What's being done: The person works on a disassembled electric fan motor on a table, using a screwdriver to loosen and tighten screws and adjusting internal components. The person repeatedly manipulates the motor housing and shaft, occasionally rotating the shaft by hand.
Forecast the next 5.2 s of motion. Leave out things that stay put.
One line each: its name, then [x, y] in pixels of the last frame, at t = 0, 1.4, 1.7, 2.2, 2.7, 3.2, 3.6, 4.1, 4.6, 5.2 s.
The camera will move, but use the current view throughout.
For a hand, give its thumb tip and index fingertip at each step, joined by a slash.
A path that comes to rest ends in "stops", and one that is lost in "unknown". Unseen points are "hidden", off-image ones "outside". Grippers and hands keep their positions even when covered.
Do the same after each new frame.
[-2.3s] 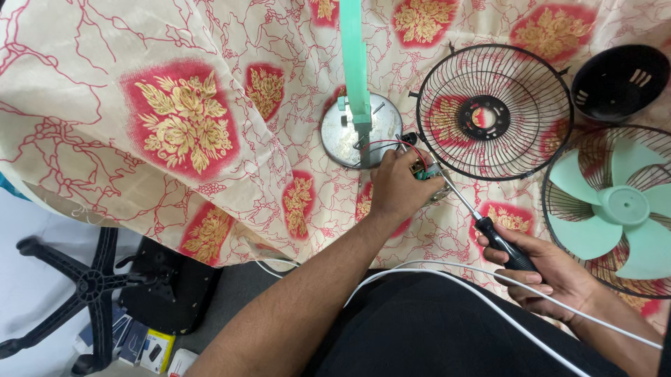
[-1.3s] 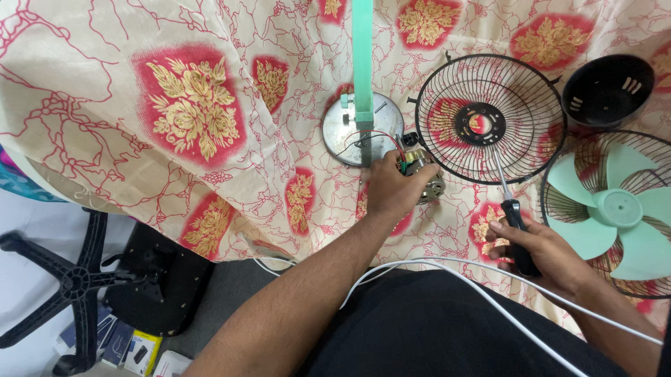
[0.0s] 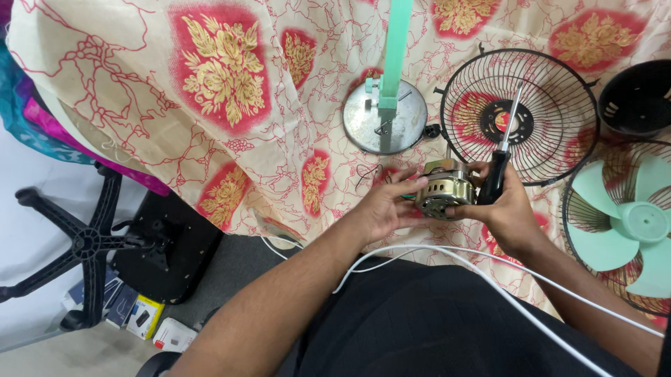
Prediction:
brass-colored fan motor: [446, 190] [436, 178] [436, 178] [436, 178] [421, 183] stops
black-handled screwdriver: [501, 155] [508, 173] [518, 175] [500, 167] [482, 164] [478, 162] [483, 163] [485, 162] stops
long thin metal screw: hidden [377, 131] [396, 164] hidden hidden hidden hidden hidden hidden hidden
left hand: [423, 181]/[420, 171] [376, 138]/[370, 138] [395, 172]/[389, 170] [413, 193]/[406, 192] [406, 197]/[397, 202] [403, 194]/[394, 198] [403, 195]/[396, 196] [401, 193]/[395, 194] [402, 191]/[397, 191] [403, 181]/[399, 179]
right hand: [454, 214]/[471, 170] [464, 217]/[483, 173] [469, 211]/[495, 196] [461, 197]/[479, 191] [445, 198]/[461, 190] [438, 198]/[452, 174] [443, 196]/[453, 175] [446, 196]/[457, 179] [447, 195]/[457, 177] [448, 194]/[460, 182]

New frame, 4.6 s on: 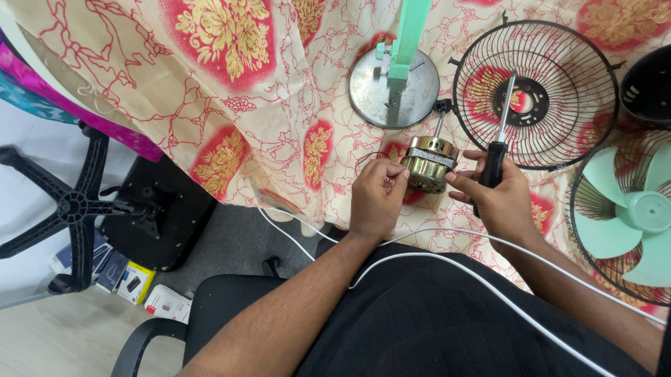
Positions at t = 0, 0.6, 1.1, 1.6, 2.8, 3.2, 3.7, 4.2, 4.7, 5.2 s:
black-handled screwdriver: [498, 145] [500, 143] [491, 138] [474, 149] [482, 198] stops
left hand: [406, 173]/[401, 173] [408, 162]/[403, 160] [410, 160]/[410, 148] [411, 162]/[409, 148] [415, 164]/[415, 146] [413, 164]/[411, 145] [412, 167]/[410, 148] stops
right hand: [453, 179]/[465, 160] [454, 178]/[468, 165] [448, 178]/[462, 156] [439, 187]/[453, 159] [443, 111]/[442, 95] [404, 103]/[398, 90] [410, 96]/[411, 89] [424, 141]/[433, 125] [421, 143]/[424, 125] [424, 147]/[418, 129]

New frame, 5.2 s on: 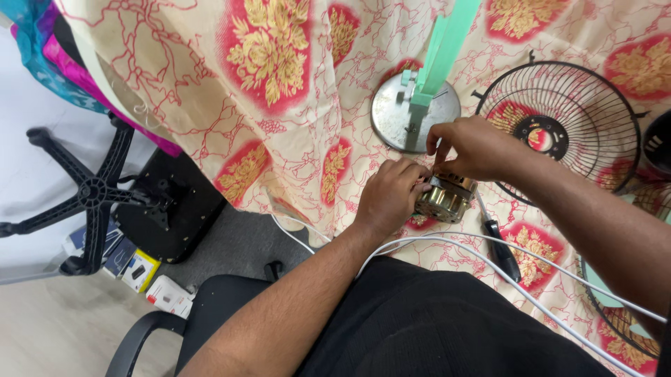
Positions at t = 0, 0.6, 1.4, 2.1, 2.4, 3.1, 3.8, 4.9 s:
right hand: [440, 171]/[435, 154] [438, 174]/[434, 168] [448, 170]/[438, 166] [442, 171]/[440, 171] [445, 175]/[441, 173] [442, 174]/[440, 172] [444, 171]/[444, 172] [442, 169]/[445, 168]

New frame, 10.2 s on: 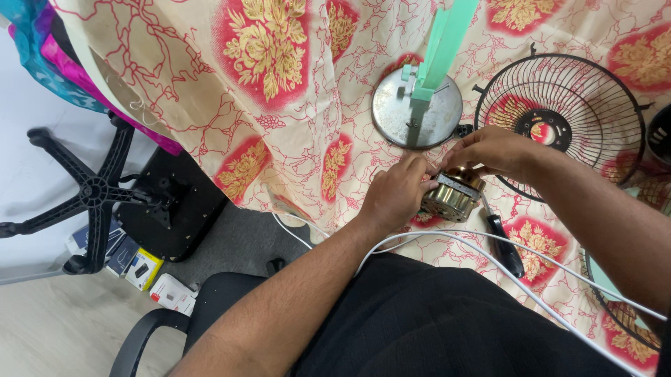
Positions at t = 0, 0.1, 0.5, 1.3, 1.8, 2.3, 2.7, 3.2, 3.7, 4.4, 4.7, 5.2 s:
left hand: [435, 182]/[428, 173] [435, 182]/[428, 173] [437, 183]/[429, 173] [436, 185]/[443, 160] [439, 187]/[435, 162] [439, 188]/[434, 163] [442, 187]/[446, 166] [440, 186]/[440, 161] [441, 187]/[438, 173] [438, 187]/[443, 170] stops
right hand: [443, 161]/[445, 164] [439, 165]/[448, 169] [440, 159]/[449, 166] [449, 124]/[450, 161] [456, 119]/[449, 163] [457, 119]/[449, 163] [457, 117]/[448, 162] [456, 118]/[448, 163] [456, 118]/[446, 163] [464, 123]/[448, 153] [489, 143]/[474, 152] [442, 222]/[475, 153]

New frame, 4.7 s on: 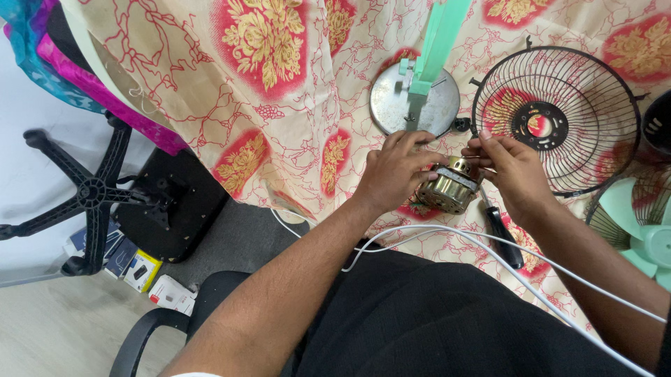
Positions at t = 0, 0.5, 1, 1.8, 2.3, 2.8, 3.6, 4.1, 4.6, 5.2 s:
left hand: [437, 181]/[446, 164] [439, 178]/[444, 161] [437, 174]/[435, 161] [435, 171]/[437, 153] [437, 173]/[446, 157] [435, 172]/[432, 162] [434, 169]/[436, 156] [438, 170]/[448, 155] [439, 171]/[449, 154] [438, 170]/[439, 149]
right hand: [486, 136]/[471, 145] [440, 214]/[472, 146] [445, 209]/[468, 157] stops

